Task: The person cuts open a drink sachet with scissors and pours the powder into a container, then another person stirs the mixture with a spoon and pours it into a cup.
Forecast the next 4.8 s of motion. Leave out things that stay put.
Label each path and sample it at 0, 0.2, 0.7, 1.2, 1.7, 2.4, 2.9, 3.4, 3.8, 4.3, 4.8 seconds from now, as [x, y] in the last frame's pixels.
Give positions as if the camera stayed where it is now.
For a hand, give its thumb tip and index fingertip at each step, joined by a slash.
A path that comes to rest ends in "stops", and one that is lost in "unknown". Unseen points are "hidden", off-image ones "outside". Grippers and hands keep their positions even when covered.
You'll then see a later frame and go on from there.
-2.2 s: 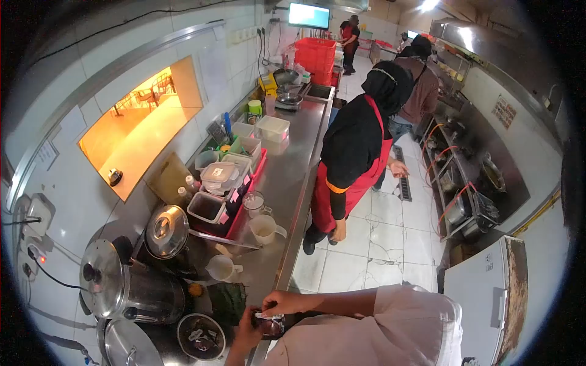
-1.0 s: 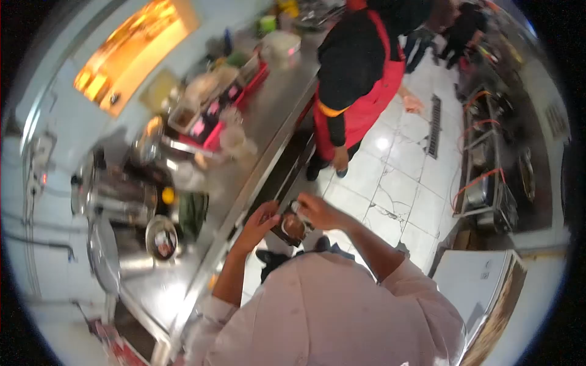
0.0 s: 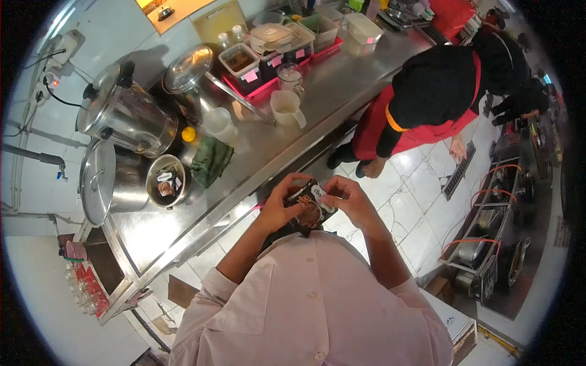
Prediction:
dark Chocolatos drink sachet: [309, 204] [291, 196] [249, 179] [282, 159] [316, 153] [330, 149] [330, 156] [393, 199] [321, 167] [269, 144] [253, 115]
left hand: [309, 207]/[309, 177] [289, 193]/[287, 174] [244, 172]/[241, 153] [267, 158]/[268, 149] [301, 145]/[301, 130] [319, 148]/[324, 139] [326, 154]/[326, 131] [302, 109]/[301, 82] [265, 110]/[275, 97] [274, 162]/[284, 146] [253, 127]/[261, 125]
right hand: [322, 199]/[326, 194] [292, 193]/[296, 178] [252, 170]/[256, 160] [305, 157]/[291, 133] [345, 155]/[336, 135] [340, 145]/[343, 143] [336, 150]/[344, 158] [389, 159]/[397, 163] [327, 146]/[345, 144] [262, 131]/[276, 130] [253, 84]/[260, 83]

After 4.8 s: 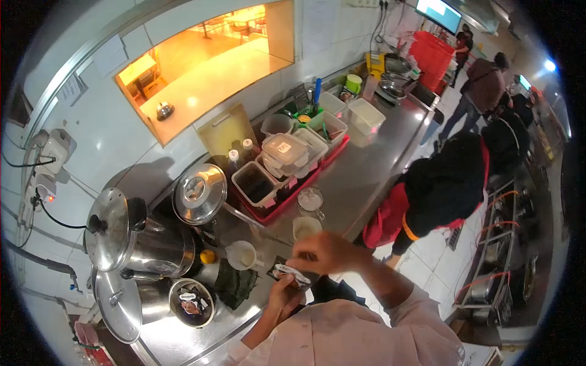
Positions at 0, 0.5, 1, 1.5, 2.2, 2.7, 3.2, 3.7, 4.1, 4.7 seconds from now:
dark Chocolatos drink sachet: [292, 274] [287, 266] [283, 262] [265, 268] [229, 291] [242, 281] [259, 269] [243, 260] [225, 257] [235, 268]
black-handled scissors: hidden hidden [334, 92] [327, 170] [278, 247] [277, 246] [275, 247] [299, 247] [291, 267] [288, 274]
left hand: [289, 277]/[293, 266] [286, 267]/[274, 254] [281, 266]/[270, 252] [261, 272]/[257, 256] [229, 296]/[226, 284] [245, 284]/[237, 282] [269, 274]/[257, 260] [248, 261]/[240, 256] [229, 259]/[227, 252] [242, 268]/[240, 268]
right hand: [296, 258]/[301, 252] [308, 106]/[317, 108] [345, 96]/[339, 104] [379, 173]/[353, 201] [311, 268]/[296, 268] [265, 289]/[272, 262] [284, 271]/[295, 255] [287, 270]/[301, 250] [305, 299]/[318, 264] [296, 293]/[306, 268]

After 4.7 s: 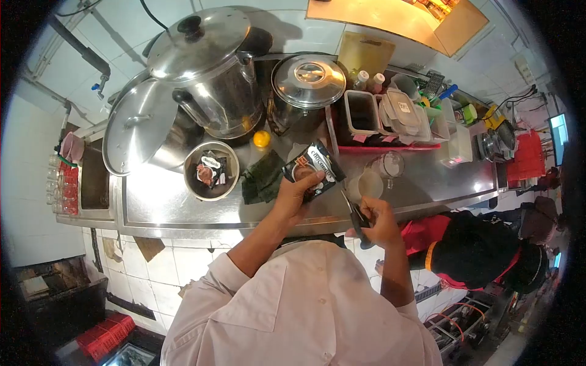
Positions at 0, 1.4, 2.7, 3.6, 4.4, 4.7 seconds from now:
dark Chocolatos drink sachet: [313, 169] [320, 208] [229, 203] [284, 203] [365, 201] [361, 214]
black-handled scissors: [353, 211] [336, 222] [229, 190] [306, 211] [315, 201] [319, 197]
left hand: [322, 174]/[317, 173] [326, 215]/[327, 206] [232, 204]/[234, 201] [286, 211]/[286, 189] [362, 206]/[367, 193] [353, 214]/[353, 203]
right hand: [346, 234]/[373, 218] [324, 237]/[354, 237] [241, 208]/[262, 189] [310, 218]/[309, 208] [373, 211]/[374, 198] [371, 218]/[370, 209]

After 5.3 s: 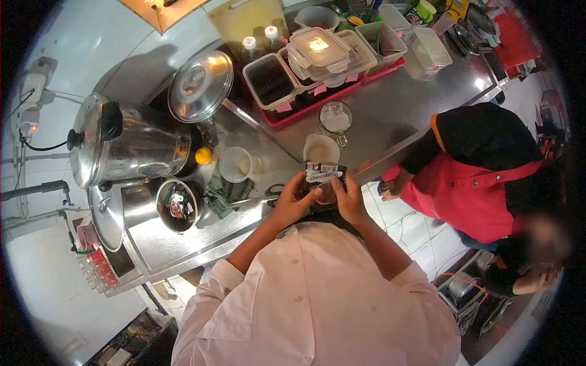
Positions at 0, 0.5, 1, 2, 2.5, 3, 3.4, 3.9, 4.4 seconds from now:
dark Chocolatos drink sachet: [324, 181] [327, 178] [326, 168] [323, 164] [323, 165] [322, 163] [322, 157] [327, 151] [326, 159]
left hand: [318, 189]/[316, 175] [321, 181]/[323, 181] [317, 164]/[321, 176] [310, 159]/[317, 163] [311, 158]/[317, 164] [306, 155]/[313, 166] [308, 167]/[307, 155] [310, 159]/[308, 155] [315, 161]/[312, 157]
right hand: [333, 178]/[331, 174] [339, 166]/[340, 170] [337, 161]/[338, 168] [338, 153]/[339, 166] [341, 148]/[350, 151] [339, 167]/[331, 154] [338, 158]/[332, 146] [341, 153]/[340, 147] [329, 161]/[328, 150]

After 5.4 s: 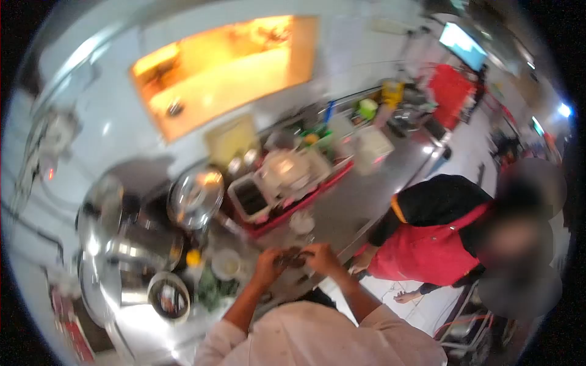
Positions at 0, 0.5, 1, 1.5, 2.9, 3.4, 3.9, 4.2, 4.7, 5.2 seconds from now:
dark Chocolatos drink sachet: [293, 257] [295, 260] [298, 255] [297, 257] [302, 259] [304, 261] [294, 278] [248, 298] [166, 299] [172, 298]
left hand: [285, 262]/[285, 254] [285, 259]/[289, 255] [287, 258]/[291, 251] [285, 261]/[290, 254] [289, 264]/[293, 257] [290, 268]/[290, 257] [284, 288]/[288, 288] [241, 309]/[241, 306] [163, 299]/[158, 295] [169, 303]/[160, 302]
right hand: [305, 257]/[302, 250] [309, 260]/[303, 253] [309, 254]/[306, 247] [309, 256]/[305, 249] [310, 260]/[307, 254] [313, 265]/[307, 258] [312, 287]/[299, 279] [274, 303]/[260, 298] [343, 174]/[339, 178] [334, 161]/[339, 167]

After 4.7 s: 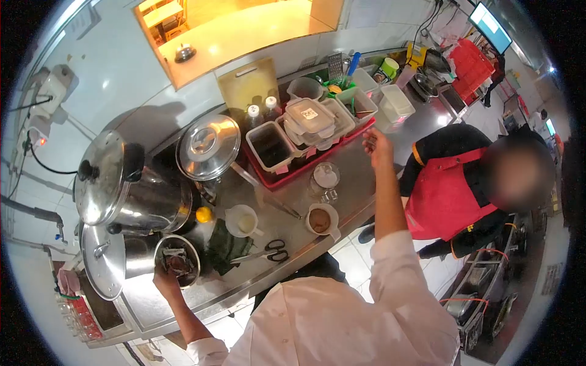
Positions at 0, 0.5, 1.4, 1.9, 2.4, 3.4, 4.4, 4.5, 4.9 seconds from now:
long metal spoon: hidden [358, 111] [367, 123] [361, 208] [329, 219] [334, 222] stops
left hand: [170, 265]/[164, 261] [177, 270]/[166, 270] [219, 244]/[211, 236] [303, 256]/[302, 253] [342, 255]/[340, 246] [333, 236]/[338, 241] [317, 237]/[313, 243] stops
right hand: [372, 129]/[368, 133] [359, 115]/[363, 121] [376, 132]/[377, 131] [394, 205]/[391, 208] [334, 215]/[335, 217] [329, 222]/[328, 220] stops

